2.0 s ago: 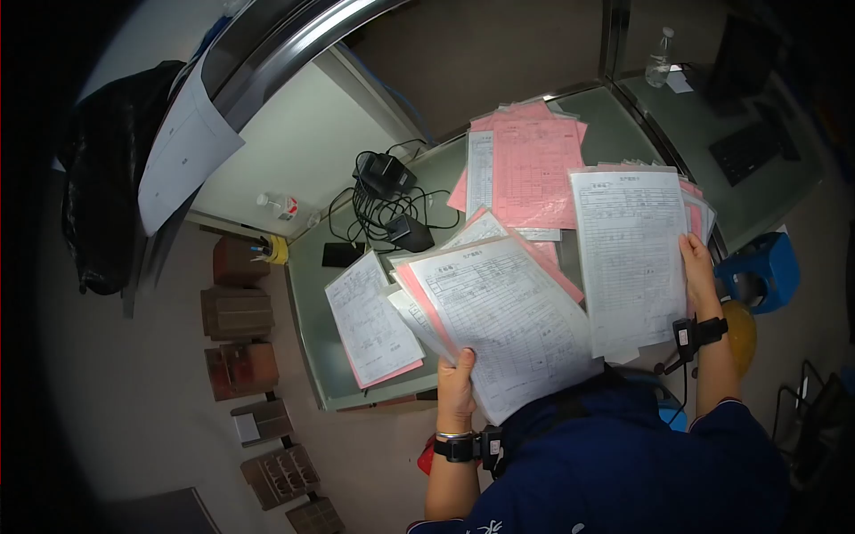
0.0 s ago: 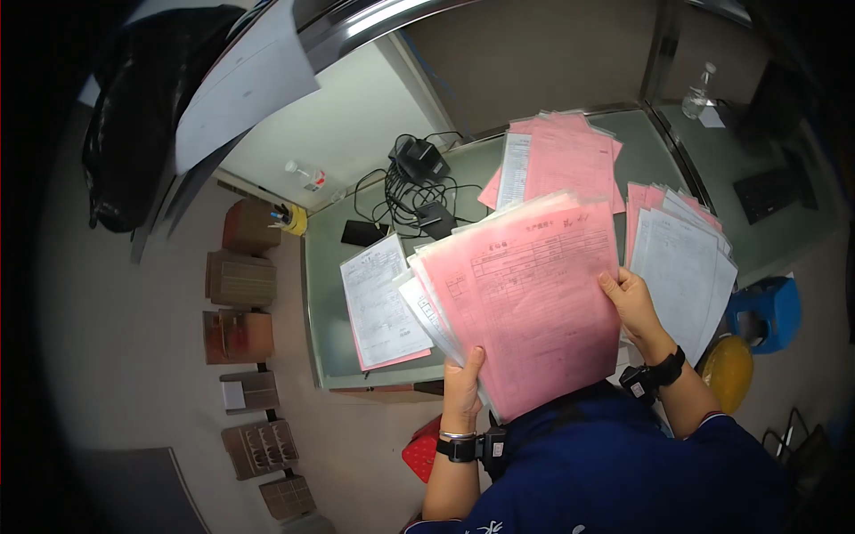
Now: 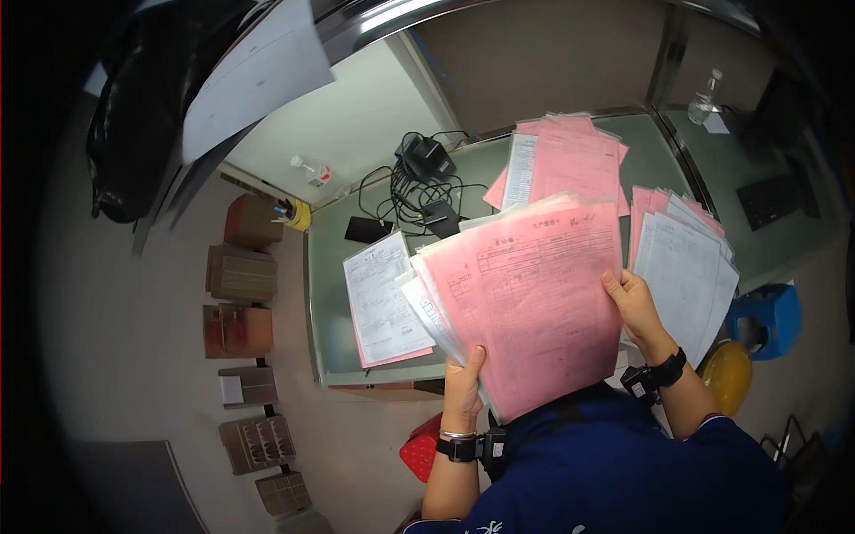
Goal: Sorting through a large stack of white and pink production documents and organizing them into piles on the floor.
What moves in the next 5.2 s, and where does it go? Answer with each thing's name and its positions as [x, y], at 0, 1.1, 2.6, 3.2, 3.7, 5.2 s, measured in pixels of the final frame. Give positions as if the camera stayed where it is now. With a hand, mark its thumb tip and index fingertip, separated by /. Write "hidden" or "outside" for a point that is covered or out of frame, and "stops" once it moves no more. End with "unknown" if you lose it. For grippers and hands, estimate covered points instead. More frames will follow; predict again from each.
fanned stack of white and pink forms: [517, 306] [504, 298] [517, 292] [374, 369] [446, 298] [488, 276]
white form with small dark square: hidden hidden hidden [363, 375] [456, 298] [699, 268]
left hand: [482, 347]/[474, 327] [477, 330]/[466, 312] [476, 330]/[474, 311] [354, 410]/[355, 390] [409, 338]/[411, 317] [477, 301]/[485, 284]
right hand: [605, 275]/[596, 280] [568, 261]/[569, 261] [599, 262]/[599, 270] [557, 256]/[559, 248] [531, 273]/[528, 271] [648, 266]/[636, 268]

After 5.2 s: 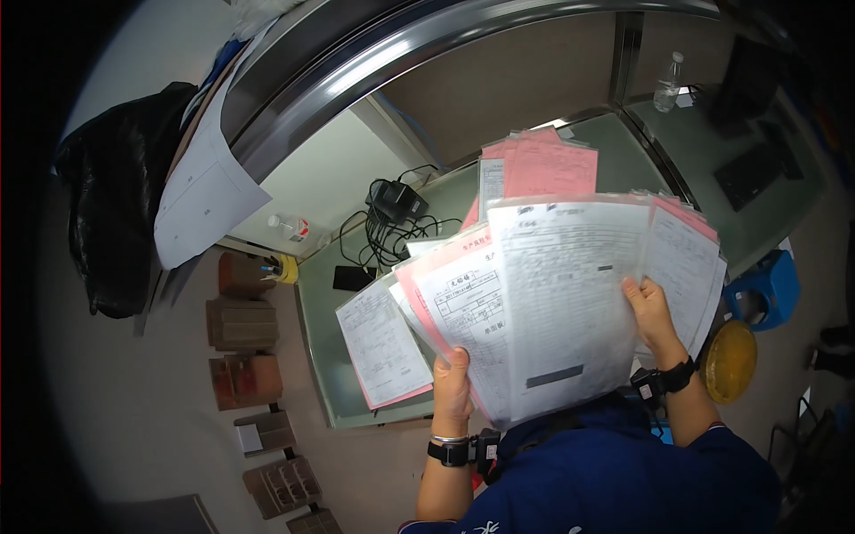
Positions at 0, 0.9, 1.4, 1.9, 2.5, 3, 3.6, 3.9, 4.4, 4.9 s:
fanned stack of white and pink forms: [468, 320] [497, 328] [471, 352] [474, 351] [389, 392] hidden hidden hidden hidden hidden
pink form with black marker marks: hidden [464, 253] [487, 348] [488, 345] [468, 348] [473, 353] [541, 174] [569, 217] [581, 226] [563, 238]
white form with dark rectangle: hidden hidden hidden hidden [374, 401] [376, 398] [452, 394] [474, 360] [497, 358] [488, 359]
white form with printed table: [470, 307] [513, 330] [551, 185] [531, 205] [531, 205] [531, 205] hidden hidden hidden hidden
left hand: [459, 348]/[467, 327] [449, 354]/[448, 336] [433, 386]/[431, 367] [448, 383]/[442, 370] [393, 425]/[394, 408] [414, 422]/[413, 413] [433, 427]/[436, 420] [465, 404]/[461, 388] [486, 396]/[483, 380] [478, 398]/[478, 382]
right hand: [628, 281]/[617, 283] [566, 300]/[561, 298] [598, 177]/[588, 184] [536, 295]/[527, 285] [497, 306]/[484, 303] [514, 316]/[504, 314] [597, 162]/[588, 158] [603, 180]/[600, 179] [622, 197]/[616, 195] [612, 205]/[602, 200]

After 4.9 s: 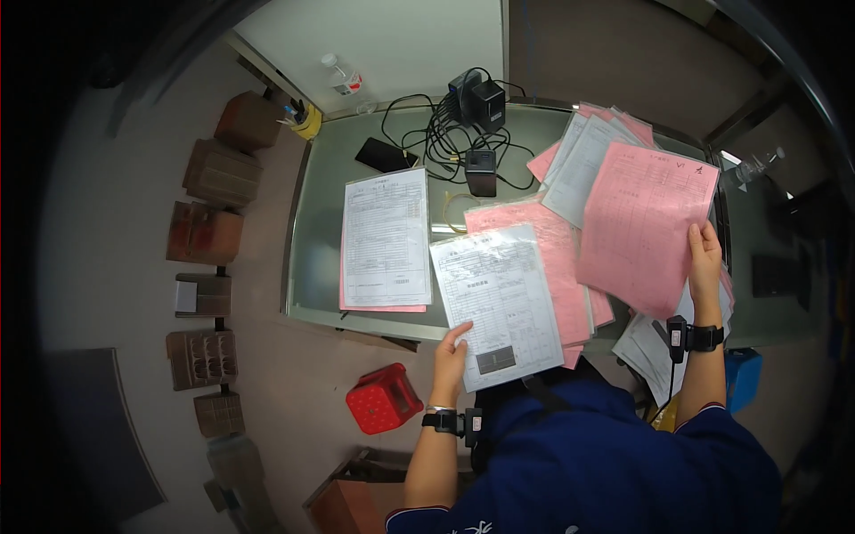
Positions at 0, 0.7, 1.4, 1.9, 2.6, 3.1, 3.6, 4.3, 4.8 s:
document stack topped by white form with dark bar: [655, 344] [655, 344] [655, 344] [655, 344] [753, 333] [805, 340] [761, 343] outside [263, 505]
pink form with black marker marks: [645, 227] [484, 283] [430, 266] [423, 264] stops
white form with dark rectangle: [497, 306] [379, 294] [346, 272] [338, 269] stops
left hand: [467, 342]/[473, 325] [354, 332]/[358, 311] [315, 307]/[311, 289] [504, 321]/[515, 304] [659, 292]/[644, 282] [692, 306]/[687, 290] [673, 300]/[669, 271] [448, 422]/[444, 394] [358, 469]/[351, 454]
right hand: [695, 225]/[686, 216] [531, 260]/[520, 253] [472, 258]/[482, 236] [680, 345]/[697, 347] [687, 345]/[692, 344] [732, 339]/[738, 326] [717, 303]/[719, 291] [522, 363]/[512, 333] [344, 429]/[333, 407]

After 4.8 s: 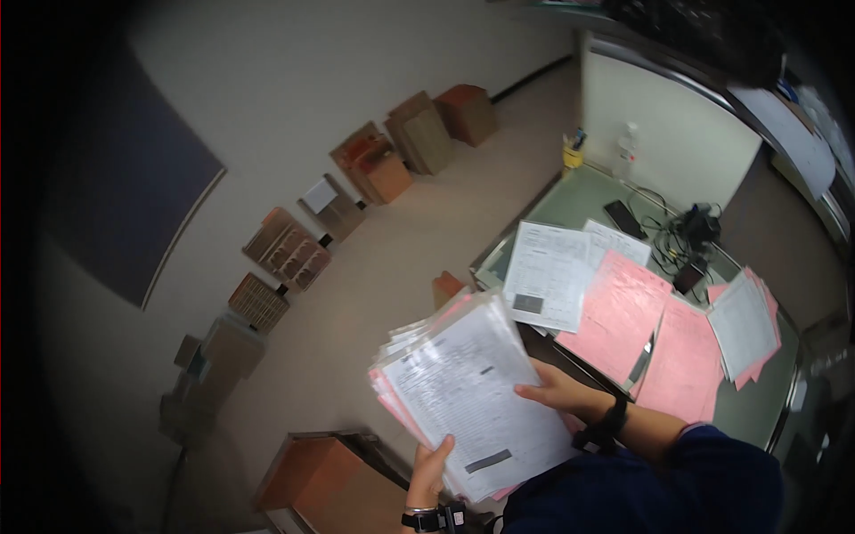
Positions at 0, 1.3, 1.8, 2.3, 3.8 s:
document stack topped by white form with dark bar: [474, 398] [534, 361] [568, 377] [668, 386] [577, 364]
mostly pink document stack: [684, 363] [667, 366] [672, 390] [732, 418] hidden
left hand: [456, 439]/[450, 423] [482, 387]/[484, 378] [516, 396]/[520, 388] [615, 401]/[621, 393] [521, 440]/[496, 421]
right hand: [518, 387]/[508, 366] [682, 382]/[709, 396] [691, 405]/[687, 405] [703, 440]/[705, 420] [739, 345]/[758, 362]

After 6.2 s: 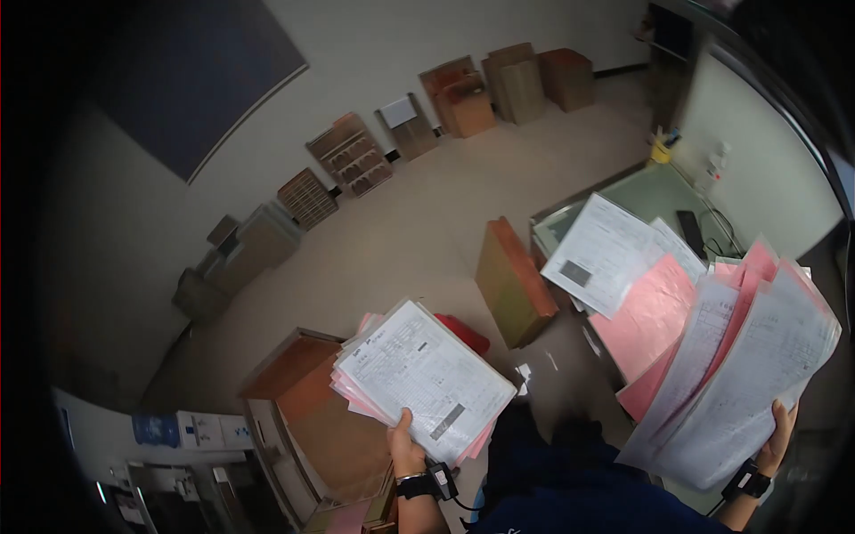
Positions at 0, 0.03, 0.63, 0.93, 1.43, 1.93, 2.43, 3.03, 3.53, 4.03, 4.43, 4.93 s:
document stack topped by white form with dark bar: [421, 380] [417, 382] [398, 369] [400, 370] [396, 377] [386, 383] [382, 386] [378, 390] [388, 392] [415, 374] [395, 370] [392, 347]
loose stack of white and pink documents: [741, 367] [732, 357] [597, 265] [589, 260] [579, 257] [576, 272] [575, 297] [566, 295] [560, 289] [559, 276] [553, 280] [557, 285]
left hand: [403, 410]/[402, 403] [402, 409]/[401, 403] [399, 401]/[395, 397] [401, 404]/[397, 400] [404, 403]/[399, 399] [397, 399]/[392, 392] [394, 392]/[393, 386] [389, 401]/[385, 391] [390, 402]/[387, 392] [406, 384]/[404, 373] [391, 389]/[391, 379] [382, 368]/[380, 360]
right hand: [780, 399]/[784, 375] [772, 389]/[778, 363] [643, 266]/[641, 240] [632, 260]/[629, 236] [627, 253]/[626, 230] [628, 263]/[627, 237] [628, 285]/[629, 255] [610, 287]/[612, 259] [600, 285]/[601, 258] [596, 274]/[596, 248] [590, 282]/[595, 259] [591, 289]/[597, 269]

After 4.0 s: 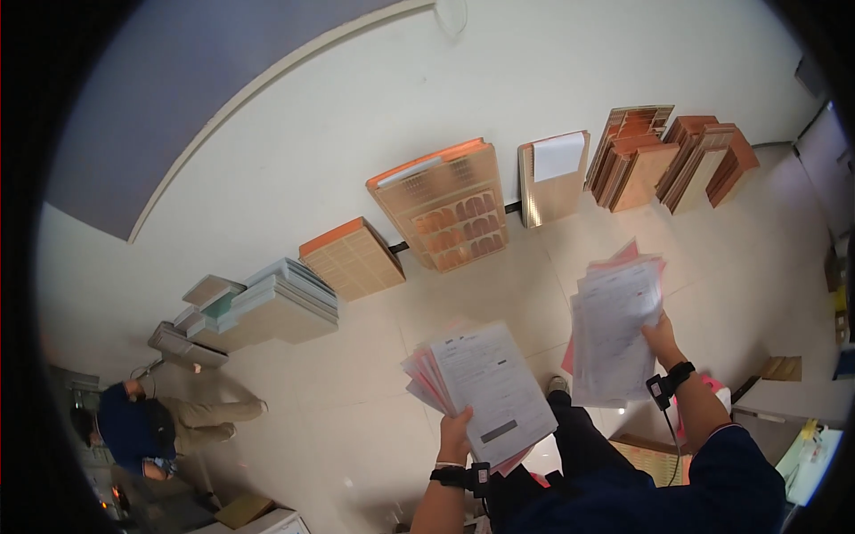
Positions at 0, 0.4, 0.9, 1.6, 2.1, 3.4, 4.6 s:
document stack topped by white form with dark bar: [486, 394] [473, 385] [470, 368] [503, 321] [480, 326] [426, 338] [360, 396]
loose stack of white and pink documents: [615, 327] [610, 330] [612, 337] [594, 312] [564, 323] [547, 318] [547, 318]
left hand: [469, 407]/[467, 399] [459, 407]/[458, 400] [452, 388]/[449, 383] [479, 340]/[479, 338] [457, 338]/[456, 339] [421, 361]/[422, 359] [317, 438]/[318, 435]
right hand: [644, 328]/[646, 307] [639, 334]/[644, 315] [639, 342]/[644, 326] [614, 323]/[621, 308] [582, 330]/[588, 324] [576, 339]/[575, 323] [396, 342]/[385, 338]

